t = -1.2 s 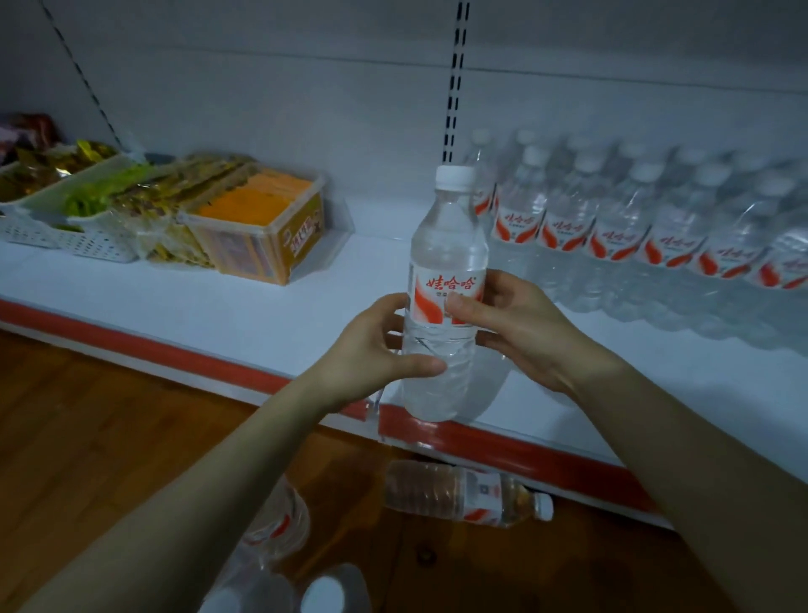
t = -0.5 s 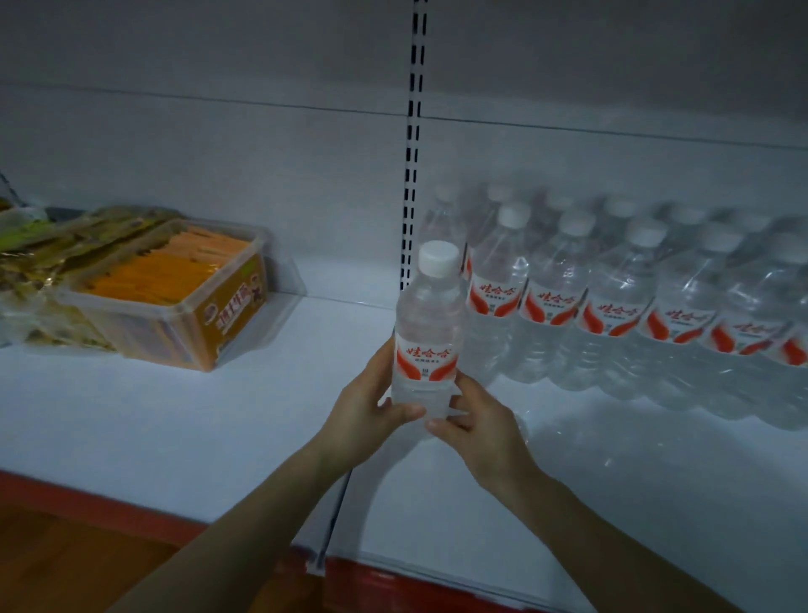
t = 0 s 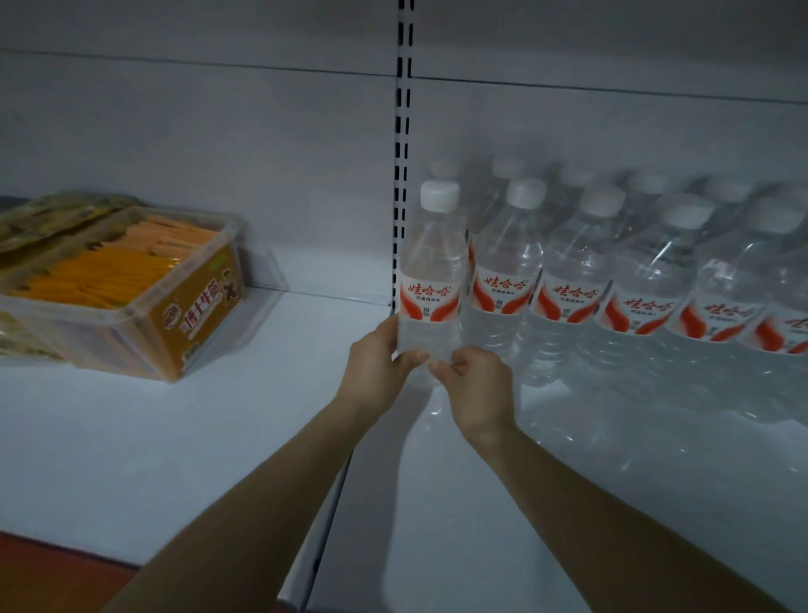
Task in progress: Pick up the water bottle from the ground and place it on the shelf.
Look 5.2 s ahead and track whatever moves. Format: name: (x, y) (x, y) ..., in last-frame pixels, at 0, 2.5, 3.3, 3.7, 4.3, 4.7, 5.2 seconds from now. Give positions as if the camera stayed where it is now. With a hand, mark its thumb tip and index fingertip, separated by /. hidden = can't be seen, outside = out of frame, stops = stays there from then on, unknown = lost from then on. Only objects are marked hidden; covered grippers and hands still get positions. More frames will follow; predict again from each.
clear water bottle with red and white label: (432, 286) (430, 267) stops
clear water bottle with red and white label: hidden outside outside outside outside (458, 384) (434, 340)
right hand: (433, 356)/(445, 380) outside unknown

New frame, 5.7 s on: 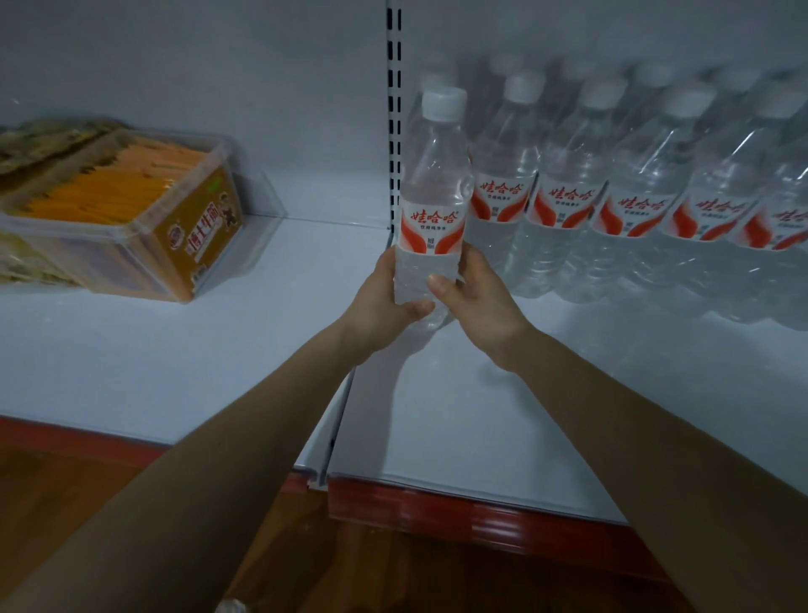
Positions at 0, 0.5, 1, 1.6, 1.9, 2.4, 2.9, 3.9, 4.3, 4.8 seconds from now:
clear water bottle with red and white label: outside outside outside outside outside outside (517, 483) (517, 247) (504, 228) (500, 222)
left hand: (437, 299)/(422, 242) (435, 298)/(417, 245) (386, 353)/(374, 325) outside/(149, 608) outside/(170, 571) (276, 468)/(261, 358) (496, 559)/(475, 426) (505, 308)/(480, 346) (491, 289)/(475, 321) (483, 290)/(477, 322)
right hand: (427, 274)/(435, 235) (428, 275)/(435, 236) (418, 328)/(440, 294) outside outside/(178, 601) outside/(305, 527) (476, 540)/(463, 391) (488, 307)/(507, 254) (480, 284)/(499, 234) (476, 276)/(496, 249)

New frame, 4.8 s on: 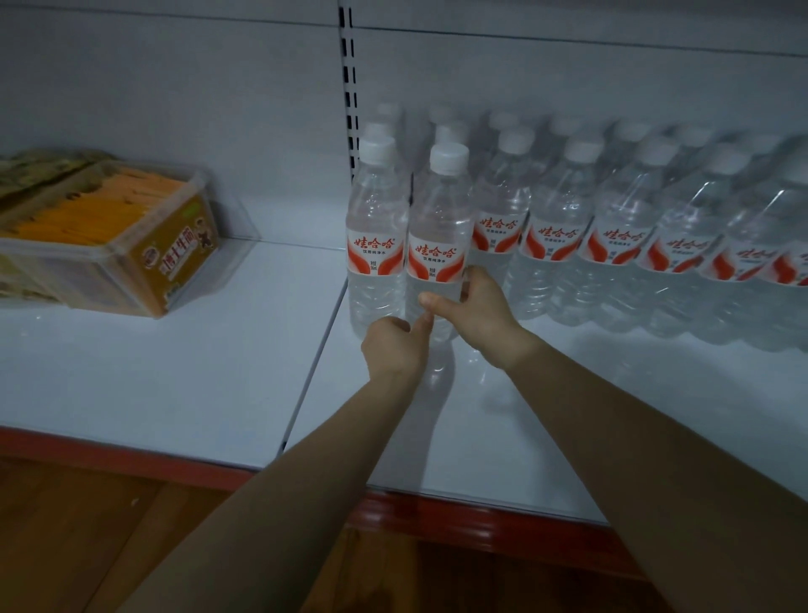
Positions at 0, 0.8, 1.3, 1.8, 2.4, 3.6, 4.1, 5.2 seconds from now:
clear water bottle with white heart-logo label: outside outside outside outside (211, 567) hidden hidden hidden
left hand: (427, 306)/(421, 334) outside/(201, 567) outside outside/(17, 597) (218, 519)/(221, 400) unknown
right hand: (418, 293)/(440, 270) (175, 593)/(186, 544) outside outside/(11, 601) (207, 530)/(247, 405) unknown

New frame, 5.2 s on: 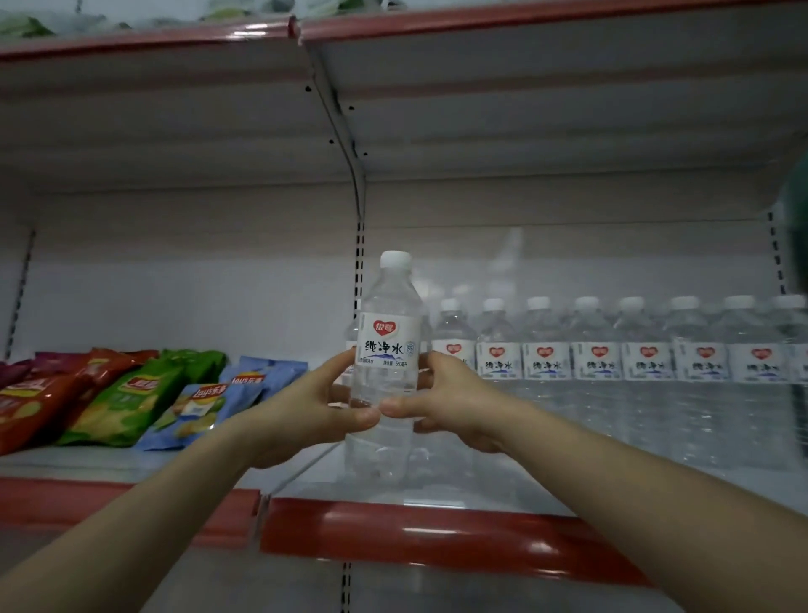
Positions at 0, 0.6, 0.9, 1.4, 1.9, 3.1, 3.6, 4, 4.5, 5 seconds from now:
clear water bottle with white heart-logo label: (386, 367) (350, 379) (348, 379) (347, 380) (347, 380) hidden hidden hidden hidden hidden
left hand: (381, 414)/(382, 349) (355, 413)/(358, 376) (353, 420)/(357, 383) (338, 409)/(320, 402) (276, 490)/(279, 461) unknown
right hand: (377, 405)/(389, 368) (347, 407)/(362, 381) (347, 410)/(360, 383) (346, 417)/(353, 407) (257, 513)/(257, 520) unknown

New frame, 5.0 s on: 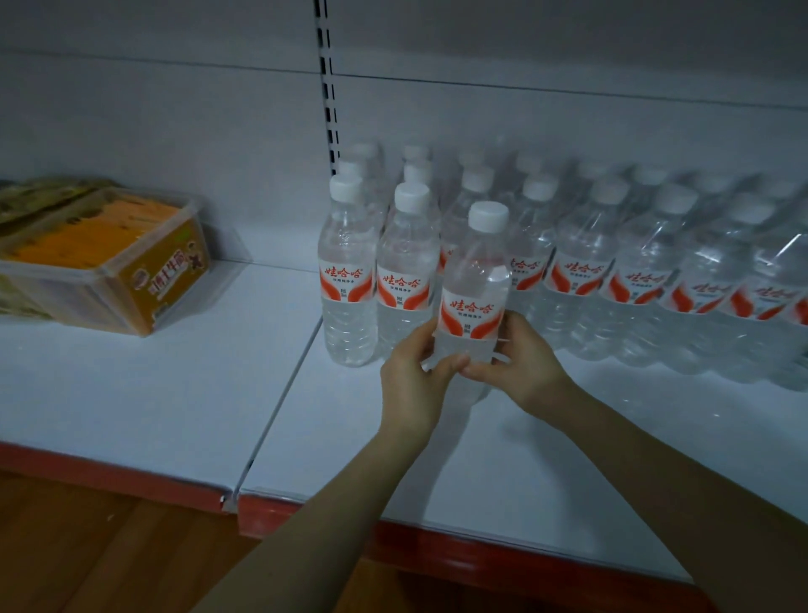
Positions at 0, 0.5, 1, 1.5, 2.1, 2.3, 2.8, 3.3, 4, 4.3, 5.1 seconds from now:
clear water bottle with red and white label: (473, 303) (472, 294) (468, 283) (467, 280) (483, 280) stops
clear water bottle with red and white label: outside outside outside outside outside outside outside outside (439, 487) (535, 485) (570, 303)
left hand: (464, 350)/(452, 319) (452, 343)/(441, 325) (446, 331)/(432, 333) (447, 330)/(442, 340) (388, 410)/(378, 398) (276, 503)/(275, 480) outside outside (456, 599)/(436, 462) (563, 594)/(529, 461) (558, 355)/(534, 290)
right hand: (452, 365)/(471, 316) (458, 361)/(471, 307) (454, 344)/(471, 298) (450, 346)/(474, 299) (386, 401)/(402, 366) (272, 502)/(285, 450) outside outside (431, 483)/(421, 395) (585, 548)/(531, 439) (544, 354)/(556, 307)

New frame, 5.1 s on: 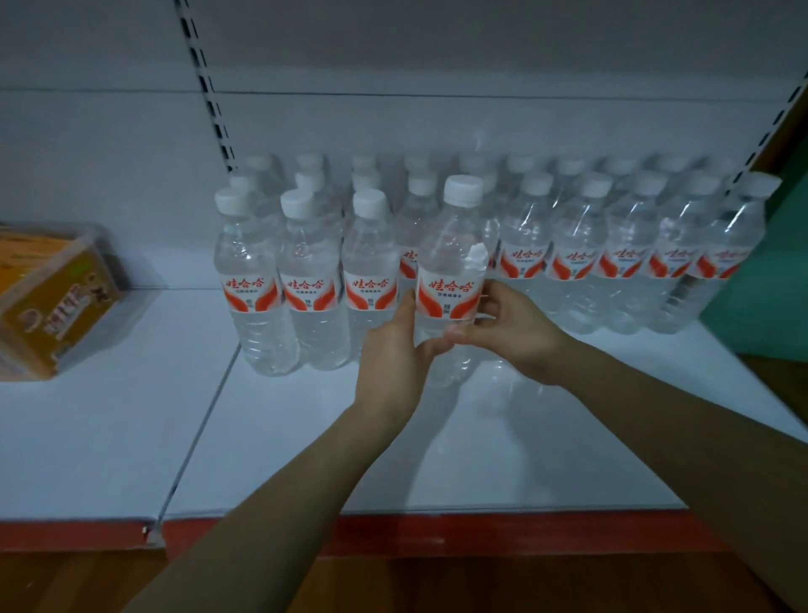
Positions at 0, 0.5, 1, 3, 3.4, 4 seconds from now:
clear water bottle with red and white label: (451, 283) (430, 295) (429, 279) hidden (291, 456) (291, 456)
clear water bottle with white heart-logo label: hidden hidden hidden outside outside (119, 612)
left hand: (453, 332)/(427, 276) (423, 354)/(405, 360) (414, 341)/(410, 353) outside outside outside/(2, 462)
right hand: (441, 332)/(450, 289) (425, 360)/(432, 326) (424, 346)/(432, 330) outside outside outside/(24, 570)

